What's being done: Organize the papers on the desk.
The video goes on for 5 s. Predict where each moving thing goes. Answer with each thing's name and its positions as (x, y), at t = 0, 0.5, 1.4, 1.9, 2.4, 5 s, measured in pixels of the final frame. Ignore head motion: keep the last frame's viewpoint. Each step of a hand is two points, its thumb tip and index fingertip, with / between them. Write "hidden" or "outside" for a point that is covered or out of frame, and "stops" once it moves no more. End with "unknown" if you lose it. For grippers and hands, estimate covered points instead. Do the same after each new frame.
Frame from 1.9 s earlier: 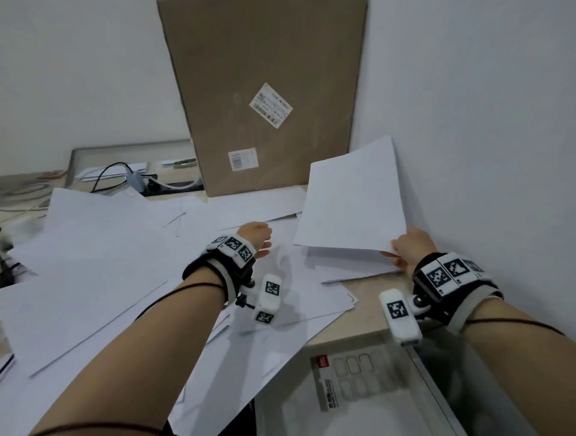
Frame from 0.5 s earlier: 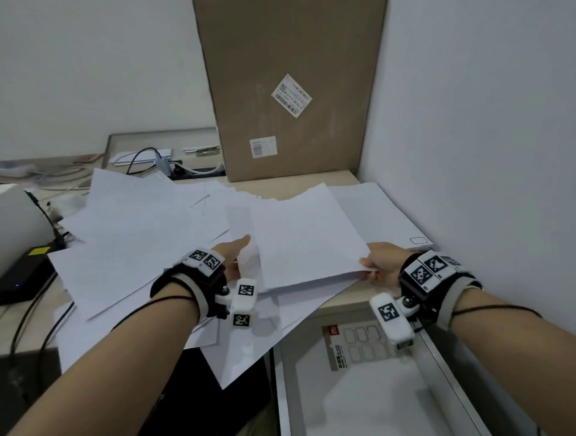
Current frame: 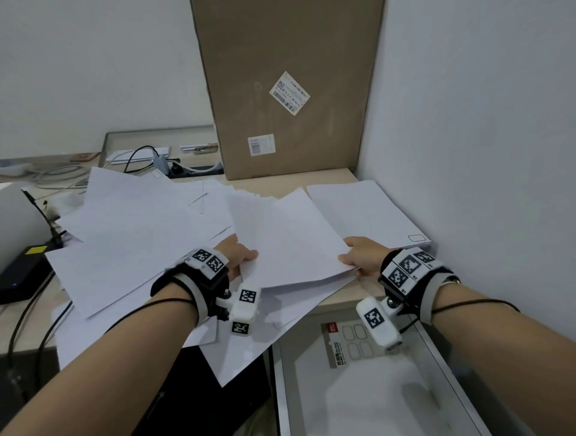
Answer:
small bundle of white sheets: (288, 238) (283, 185) (301, 172) (370, 212) (353, 241) (353, 241)
bundle of white sheets: (144, 238) (144, 238) (144, 238) (144, 238) (144, 238) (196, 246)
left hand: (255, 255)/(253, 245) (244, 218)/(243, 194) (275, 197)/(269, 197) (261, 228)/(266, 227) (173, 262)/(158, 255) (146, 308)/(145, 309)
right hand: (342, 260)/(338, 258) (322, 207)/(316, 195) (348, 227)/(347, 222) (405, 226)/(408, 226) (307, 261)/(306, 246) (302, 239)/(296, 244)

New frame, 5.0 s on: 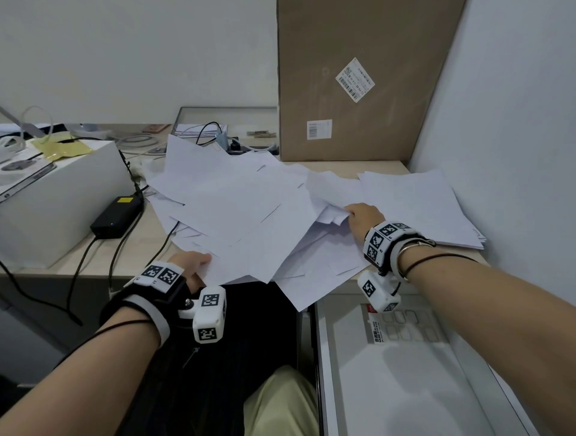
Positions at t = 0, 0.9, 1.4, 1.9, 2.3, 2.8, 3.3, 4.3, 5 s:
bundle of white sheets: (252, 216) (300, 187) (266, 216) (257, 219) (286, 193) (274, 47) (276, 23) (275, 171) (309, 180)
right hand: (355, 218)/(348, 222) (421, 117)/(422, 133) (308, 211)/(299, 209) (274, 262)/(272, 257) (346, 179)/(347, 191) (363, 103)/(343, 125) (378, 67)/(342, 92) (333, 197)/(339, 208) (344, 213)/(343, 208)

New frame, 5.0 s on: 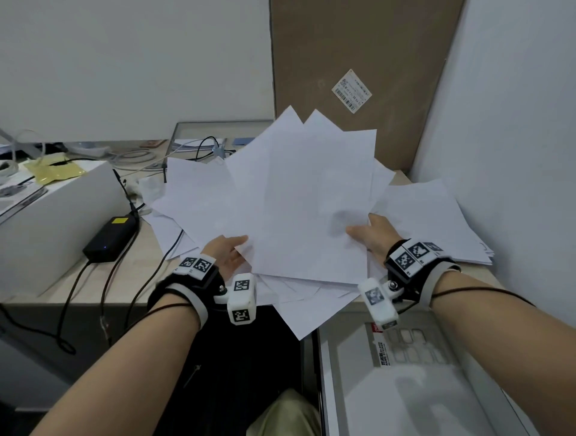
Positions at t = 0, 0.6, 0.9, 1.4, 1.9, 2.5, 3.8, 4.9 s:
bundle of white sheets: (306, 202) (314, 202) (299, 241) (283, 246) (288, 246) (304, 242) (292, 249) (281, 245)
left hand: (249, 243)/(240, 239) (256, 194)/(244, 203) (248, 229)/(238, 227) (215, 205)/(216, 217) (238, 138)/(242, 157) (282, 219)/(272, 211) (228, 227)/(226, 227) (235, 264)/(225, 274)
right hand: (345, 230)/(343, 224) (357, 227)/(352, 222) (343, 242)/(350, 240) (350, 238)/(352, 239) (346, 237)/(346, 238) (348, 228)/(341, 237) (347, 247)/(347, 246) (329, 256)/(330, 248)

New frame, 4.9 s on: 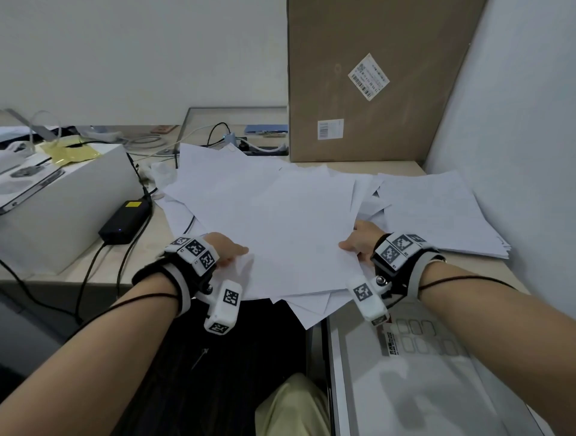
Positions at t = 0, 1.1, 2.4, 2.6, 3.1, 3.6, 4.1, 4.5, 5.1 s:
bundle of white sheets: (292, 234) (316, 145) (309, 141) (306, 141) (300, 130) (292, 172) (339, 151) (415, 174) (517, 198)
left hand: (246, 251)/(237, 260) (270, 151)/(256, 142) (279, 159)/(272, 153) (274, 149)/(271, 142) (266, 135)/(261, 131) (268, 179)/(258, 175) (288, 172)/(285, 169) (342, 208)/(339, 203) (372, 219)/(360, 219)
right hand: (341, 246)/(342, 238) (358, 167)/(366, 157) (348, 171)/(352, 155) (342, 162)/(360, 144) (336, 156)/(357, 141) (323, 194)/(327, 185) (360, 213)/(356, 202) (434, 239)/(426, 230) (545, 270)/(527, 255)

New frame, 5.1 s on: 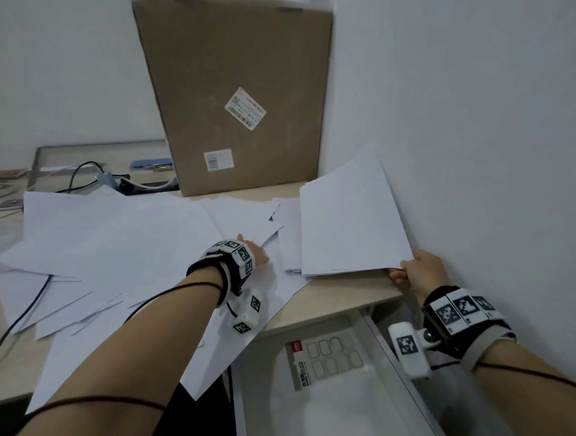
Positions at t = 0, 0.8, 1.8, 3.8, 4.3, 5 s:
bundle of white sheets: (353, 223) (348, 247) stops
fanned bunch of white sheets: (148, 238) (152, 242) (120, 264) (183, 213) (278, 197) (264, 222)
left hand: (264, 248)/(255, 249) (235, 252)/(222, 248) (135, 292)/(114, 294) unknown
right hand: (408, 268)/(394, 257) (340, 249)/(341, 241) (246, 269)/(242, 270) (259, 241)/(258, 232) (329, 231)/(332, 220) (316, 253)/(315, 244)

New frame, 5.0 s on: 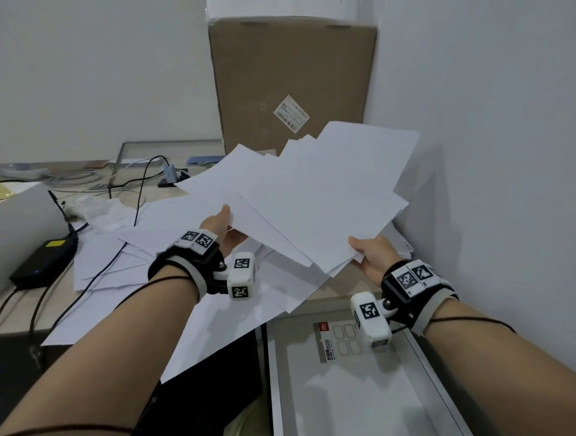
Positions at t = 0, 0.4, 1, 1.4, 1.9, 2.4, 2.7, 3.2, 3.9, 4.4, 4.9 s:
fanned bunch of white sheets: (311, 196) (290, 211) (260, 224) (282, 252) (277, 259) (313, 254) (309, 258) (294, 236) (299, 224) (302, 206) (275, 224)
left hand: (231, 205)/(243, 212) (185, 235)/(170, 233) (183, 240)/(171, 236) (229, 254)/(227, 250) (176, 186)/(180, 200) (302, 233)/(299, 238) (292, 227)/(283, 239) (252, 231)/(237, 227) (228, 241)/(215, 246) (261, 231)/(252, 246) (231, 248)/(219, 250)
right hand: (348, 240)/(347, 233) (355, 253)/(360, 250) (317, 260)/(314, 257) (317, 259)/(311, 259) (319, 272)/(312, 266) (330, 251)/(314, 258) (318, 261)/(309, 261) (326, 264)/(320, 256) (338, 248)/(334, 246) (326, 239)/(323, 241) (332, 244)/(328, 238)

